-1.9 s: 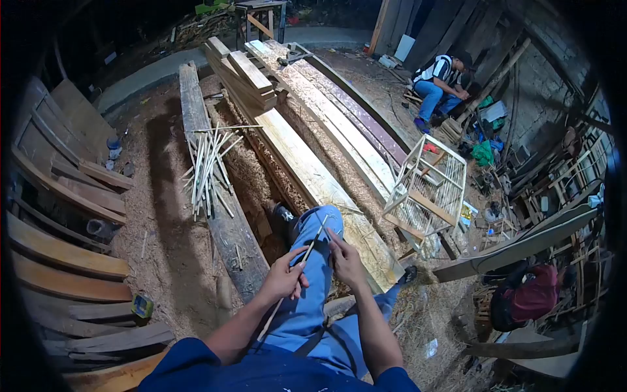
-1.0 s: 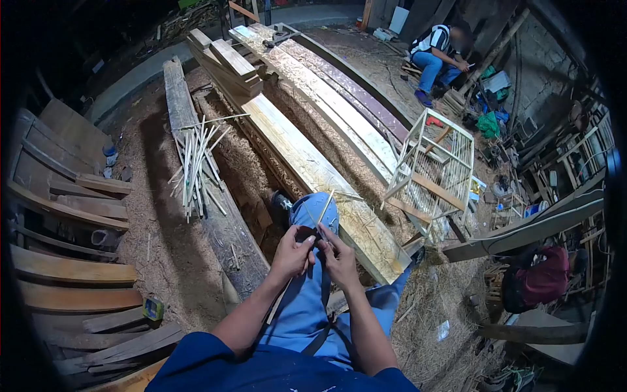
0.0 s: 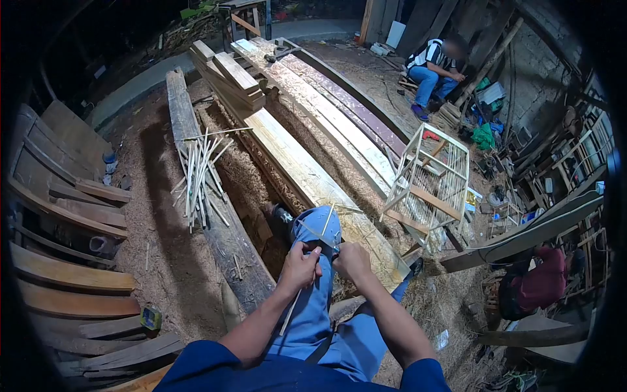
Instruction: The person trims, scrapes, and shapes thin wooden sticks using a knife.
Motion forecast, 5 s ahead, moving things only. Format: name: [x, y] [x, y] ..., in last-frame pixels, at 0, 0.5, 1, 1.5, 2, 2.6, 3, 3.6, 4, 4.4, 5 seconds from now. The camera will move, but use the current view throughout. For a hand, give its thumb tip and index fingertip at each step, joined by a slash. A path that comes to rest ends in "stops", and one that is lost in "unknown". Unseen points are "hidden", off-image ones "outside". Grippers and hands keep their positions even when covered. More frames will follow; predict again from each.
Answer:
thin wooden stick: [308, 267] [306, 267] [299, 280] [298, 268] [302, 269] [295, 290] [288, 290] [305, 270] [301, 277] [297, 284] [303, 266]
knife with steel blade: [326, 244] [323, 248] [321, 248] [313, 246] [313, 251] [320, 243] [329, 235] [322, 251] [320, 250] [326, 236] [323, 246]
left hand: [319, 248]/[315, 252] [315, 255]/[312, 256] [304, 268]/[304, 268] [308, 252]/[306, 255] [308, 255]/[309, 259] [298, 281]/[301, 280] [291, 281]/[293, 281] [313, 256]/[314, 256] [306, 267]/[308, 264] [305, 271]/[305, 269] [313, 255]/[311, 244]
right hand: [338, 257]/[342, 255] [332, 259]/[337, 256] [332, 256]/[334, 258] [323, 261]/[329, 256] [328, 258]/[329, 259] [333, 258]/[333, 257] [336, 253]/[337, 251] [332, 262]/[333, 261] [330, 262]/[331, 259] [335, 253]/[337, 252] [333, 260]/[335, 257]

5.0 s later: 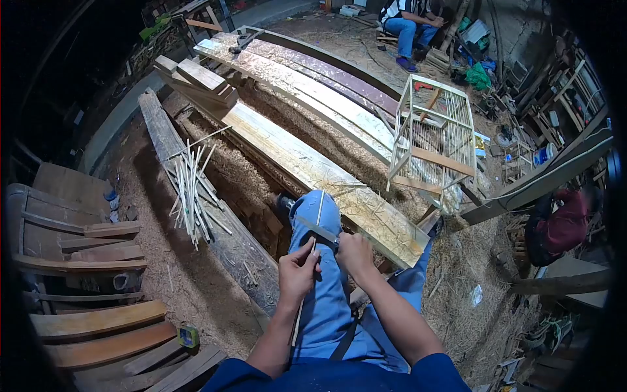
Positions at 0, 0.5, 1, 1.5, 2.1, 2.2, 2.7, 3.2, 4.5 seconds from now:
thin wooden stick: [310, 265] [301, 297] [304, 270] [307, 284] [305, 270] [305, 268] [305, 291] [304, 267] [301, 299]
left hand: [317, 251]/[314, 238] [308, 289]/[306, 276] [312, 249]/[310, 238] [312, 270]/[311, 256] [311, 251]/[312, 242] [313, 249]/[314, 240] [309, 278]/[310, 265] [311, 248]/[311, 238] [306, 284]/[307, 272]

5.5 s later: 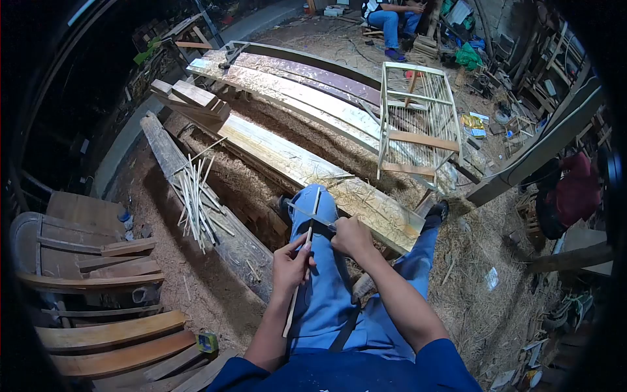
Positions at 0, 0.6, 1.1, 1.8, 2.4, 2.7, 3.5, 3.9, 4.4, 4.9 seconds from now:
thin wooden stick: [304, 261] [307, 257] [301, 268] [295, 256] [303, 259] [302, 265] [289, 260] [295, 263] [292, 282] [298, 261]
knife with steel blade: [324, 221] [321, 226] [317, 227] [311, 221] [317, 230] [315, 230] [308, 225] [312, 233] [320, 212] [313, 228]
left hand: [311, 244]/[310, 234] [310, 241]/[311, 232] [303, 257]/[305, 247] [302, 237]/[303, 227] [307, 243]/[308, 234] [305, 249]/[306, 238] [297, 244]/[295, 236] [300, 248]/[300, 238] [295, 268]/[299, 256] [302, 240]/[305, 234]
right hand: [339, 236]/[341, 232] [335, 237]/[338, 234] [334, 236]/[335, 232] [326, 234]/[329, 231] [331, 239]/[333, 235] [331, 235]/[332, 233] [322, 236]/[324, 234] [325, 240]/[328, 237] [330, 225]/[333, 224] [326, 239]/[328, 236]

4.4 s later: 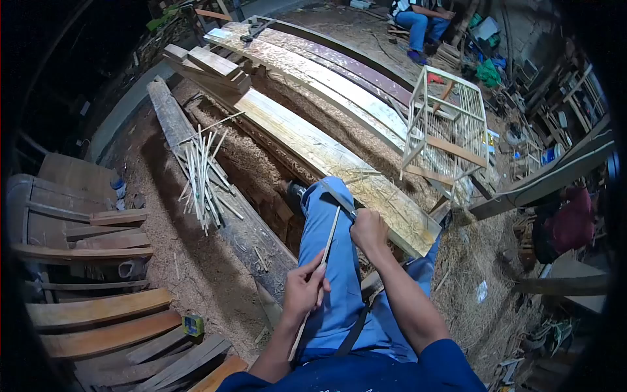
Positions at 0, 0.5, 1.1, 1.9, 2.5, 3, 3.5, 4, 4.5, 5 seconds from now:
thin wooden stick: [318, 280] [324, 257] [318, 281] [317, 270] [317, 263] [319, 266] [317, 283] [320, 267] [319, 260] [321, 278]
knife with steel blade: [348, 207] [338, 222] [354, 203] [340, 216] [336, 224] [335, 224] [340, 217] [340, 220] [336, 230] [345, 210]
left hand: [324, 266]/[327, 253] [332, 236]/[333, 229] [322, 272]/[327, 261] [321, 257]/[324, 245] [323, 249]/[324, 235] [326, 250]/[328, 239] [322, 268]/[324, 255] [325, 253]/[329, 241] [323, 243]/[326, 234] [323, 268]/[325, 256]
right hand: [357, 222]/[359, 221] [351, 236]/[353, 233] [355, 222]/[358, 223] [347, 229]/[351, 228] [347, 236]/[349, 232] [350, 237]/[352, 234] [350, 233]/[355, 228] [351, 234]/[353, 229] [349, 243]/[350, 239] [352, 229]/[357, 224]

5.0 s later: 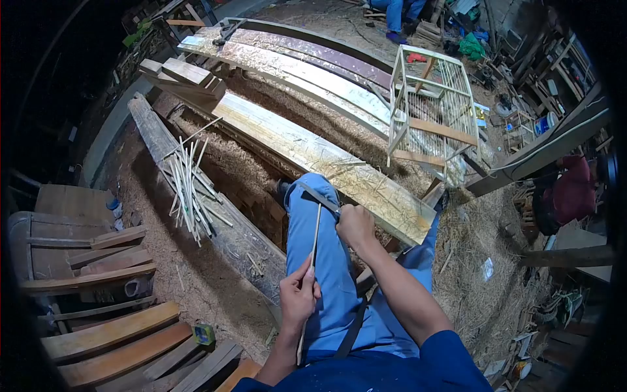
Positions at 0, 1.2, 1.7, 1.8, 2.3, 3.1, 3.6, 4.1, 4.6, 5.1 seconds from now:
thin wooden stick: [311, 280] [310, 264] [309, 275] [308, 266] [310, 265] [310, 266] [312, 280] [309, 268] [306, 265] [305, 260]
knife with steel blade: [331, 206] [329, 219] [329, 212] [325, 222] [324, 222] [322, 231] [335, 201] [328, 215] [318, 228] [320, 226]
left hand: [312, 270]/[313, 257] [316, 249]/[315, 235] [314, 264]/[316, 250] [314, 252]/[314, 239] [315, 251]/[313, 237] [314, 247]/[314, 238] [313, 268]/[317, 255] [310, 253]/[313, 241] [308, 250]/[309, 236] [310, 245]/[307, 234]
right hand: [340, 225]/[345, 219] [342, 233]/[343, 231] [341, 226]/[344, 223] [339, 234]/[341, 230] [341, 230]/[341, 228] [339, 243]/[341, 239] [346, 212]/[347, 212] [342, 228]/[344, 227] [335, 240]/[338, 235] [336, 241]/[334, 234]

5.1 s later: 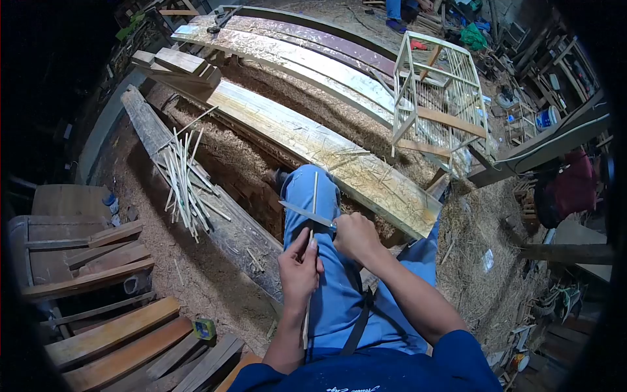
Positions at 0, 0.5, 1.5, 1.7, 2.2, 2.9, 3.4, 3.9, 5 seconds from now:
thin wooden stick: [310, 258] [308, 262] [303, 266] [305, 263] [307, 281] [307, 286] [313, 297] [324, 272] [318, 288]
knife with steel blade: [324, 220] [320, 224] [315, 227] [318, 228] [326, 215] [326, 218] [365, 221] [367, 222] [341, 213]
left hand: [315, 242]/[311, 230] [310, 248]/[308, 234] [303, 248]/[304, 237] [305, 249]/[306, 239] [306, 271]/[309, 254] [306, 280]/[308, 262] [311, 292]/[315, 274] [334, 257]/[333, 236] [324, 279]/[323, 258]
right hand: [342, 236]/[338, 229] [338, 234]/[336, 228] [332, 242]/[336, 233] [335, 238]/[337, 234] [340, 229]/[343, 226] [340, 231]/[342, 228] [355, 222]/[358, 226] [367, 228]/[363, 209] [349, 236]/[344, 213]

